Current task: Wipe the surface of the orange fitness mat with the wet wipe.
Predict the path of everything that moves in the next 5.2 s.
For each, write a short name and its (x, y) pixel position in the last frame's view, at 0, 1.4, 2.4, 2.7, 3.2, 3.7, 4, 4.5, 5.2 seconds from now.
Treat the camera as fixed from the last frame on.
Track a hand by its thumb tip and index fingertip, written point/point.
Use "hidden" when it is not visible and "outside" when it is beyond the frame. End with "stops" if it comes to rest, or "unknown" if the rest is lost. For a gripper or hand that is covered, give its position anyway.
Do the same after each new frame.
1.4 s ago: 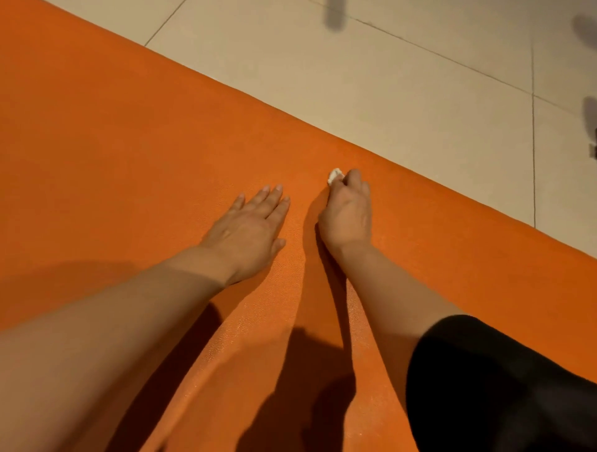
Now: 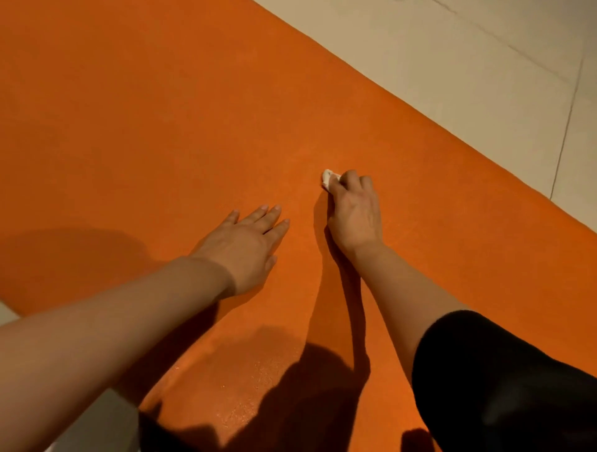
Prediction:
white wet wipe: (330, 180) (345, 231) (268, 228) (290, 247) (228, 261) (216, 304) (210, 325) (214, 399) (181, 422)
left hand: (277, 252)/(289, 212) (257, 286)/(257, 242) (224, 276)/(228, 239) (218, 295)/(222, 253) (187, 323)/(194, 279) (167, 353)/(178, 301) (150, 376)/(164, 320) (119, 395)/(130, 345) (110, 397)/(126, 350)
right hand: (347, 203)/(337, 179) (309, 257)/(308, 251) (259, 254)/(257, 223) (263, 274)/(278, 241) (212, 296)/(217, 255) (200, 345)/(203, 294) (187, 368)/(195, 315) outside/(201, 390) outside/(160, 429)

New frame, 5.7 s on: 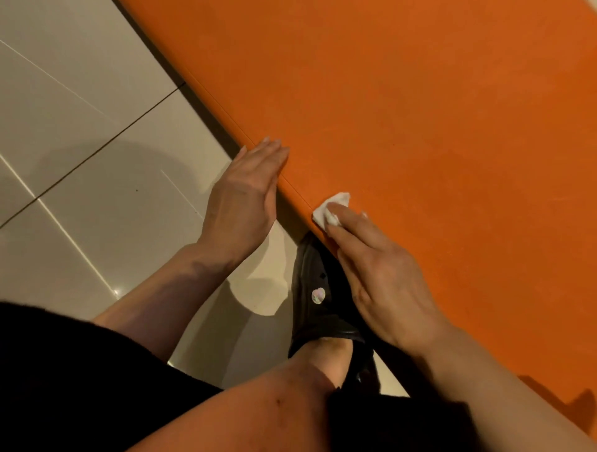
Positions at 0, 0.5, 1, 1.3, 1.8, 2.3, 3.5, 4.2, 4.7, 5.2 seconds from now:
white wet wipe: (331, 210) (320, 171) (357, 173) (337, 138) (407, 143) (441, 130) outside (475, 69) (432, 130) (434, 126)
left hand: (270, 175)/(280, 147) (277, 156)/(277, 131) (291, 162)/(298, 142) (321, 149)/(331, 120) (356, 112)/(372, 88) (371, 108)/(388, 79) outside outside (388, 61)/(416, 60) (379, 99)/(402, 81)
right hand: (340, 251)/(325, 220) (320, 188)/(310, 168) (352, 194)/(345, 171) (332, 158)/(334, 133) (396, 156)/(401, 140) (416, 140)/(436, 123) outside outside/(540, 4) (434, 121)/(462, 112) (432, 131)/(439, 122)

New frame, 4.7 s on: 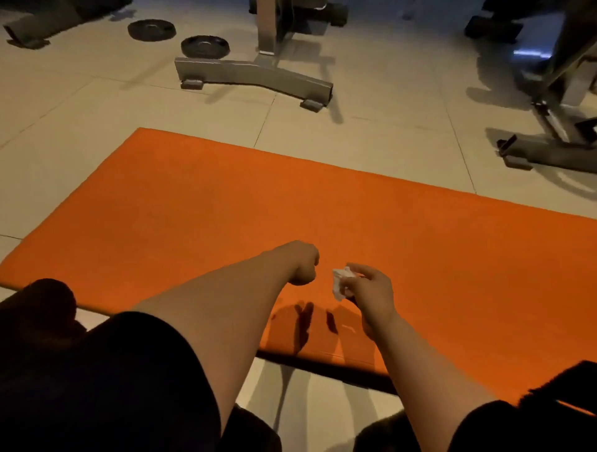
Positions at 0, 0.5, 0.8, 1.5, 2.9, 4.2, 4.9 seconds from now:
white wet wipe: (342, 282) (332, 260) (316, 257) (307, 239) (332, 205) (342, 175) (315, 167)
left hand: (307, 269)/(313, 257) (298, 265)/(301, 248) (303, 239)/(304, 222) (298, 236)/(296, 219) (297, 235)/(295, 219) (302, 208)/(296, 190) (303, 207)/(295, 194)
right hand: (341, 281)/(346, 268) (334, 264)/(333, 257) (322, 261)/(319, 253) (309, 247)/(309, 246) (335, 206)/(335, 207) (345, 179)/(344, 180) (323, 170)/(320, 170)

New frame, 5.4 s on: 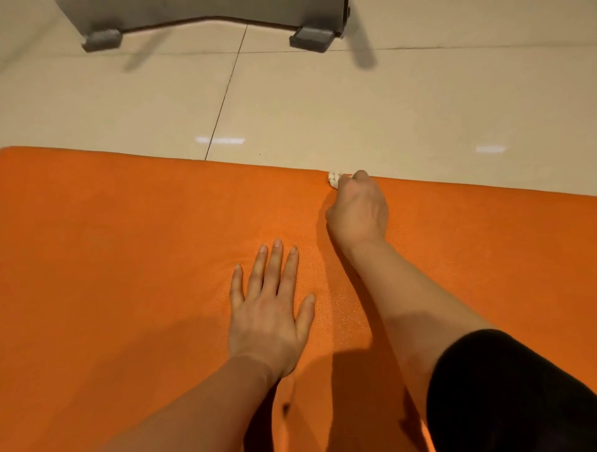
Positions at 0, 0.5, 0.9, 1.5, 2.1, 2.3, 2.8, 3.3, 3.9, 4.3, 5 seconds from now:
white wet wipe: (337, 179) (304, 198) (298, 228) (264, 312) (327, 350) (267, 409) outside outside outside outside hidden
orange fitness mat: (322, 312) (322, 312) (322, 312) (322, 312) (322, 312) (322, 312) (322, 312) (322, 312) (322, 312) (309, 318) (467, 330)
left hand: (309, 290)/(289, 251) (310, 286)/(291, 240) (259, 329)/(231, 271) (253, 364)/(232, 310) outside/(230, 399) outside/(221, 436) outside outside outside outside unknown
right hand: (350, 196)/(346, 184) (321, 215)/(313, 208) (315, 245)/(305, 229) (279, 335)/(265, 296) (348, 387)/(332, 342) (281, 448)/(272, 397) outside outside outside outside unknown

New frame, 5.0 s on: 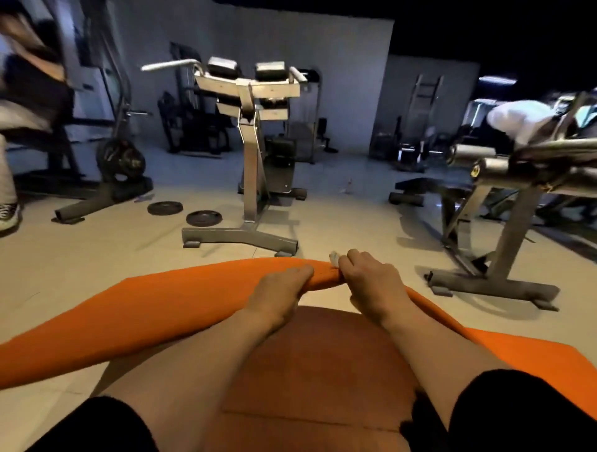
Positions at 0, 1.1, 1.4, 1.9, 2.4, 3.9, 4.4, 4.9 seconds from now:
white wet wipe: (335, 259) (436, 418) (429, 417) outside outside outside (372, 451) (352, 450)
orange fitness mat: (303, 298) (399, 383) (401, 383) (404, 402) (390, 398) (345, 398) stops
left hand: (302, 287)/(310, 279) (373, 446)/(397, 410) (361, 432)/(383, 399) outside/(350, 442) outside/(330, 443) outside outside outside
right hand: (352, 275)/(339, 257) (439, 426)/(437, 419) (445, 450)/(435, 421) outside outside outside outside/(362, 450) outside

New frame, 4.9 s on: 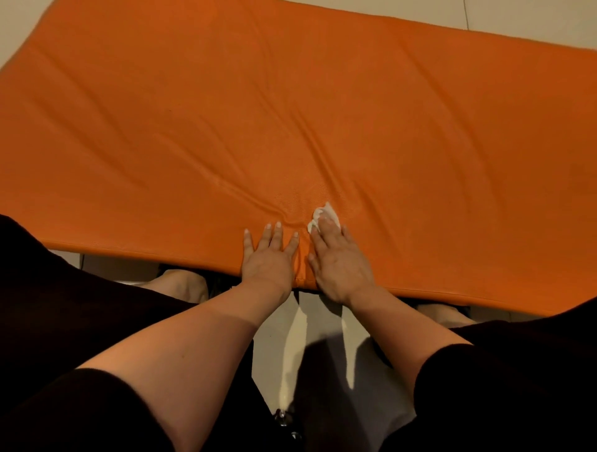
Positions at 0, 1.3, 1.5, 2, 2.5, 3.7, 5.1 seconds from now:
white wet wipe: (324, 217) (328, 183) (334, 182) (346, 123) (350, 99) (332, 74) (358, 12)
left hand: (288, 271)/(295, 225) (294, 215)/(307, 155) (298, 215)/(309, 155) (309, 159)/(311, 130) (311, 150)/(310, 119) (307, 96)/(308, 67) (288, 60)/(284, 33)
right hand: (309, 247)/(315, 218) (328, 219)/(320, 189) (343, 213)/(326, 188) (345, 155)/(340, 131) (342, 135)/(340, 111) (316, 108)/(319, 82) (338, 25)/(346, 9)

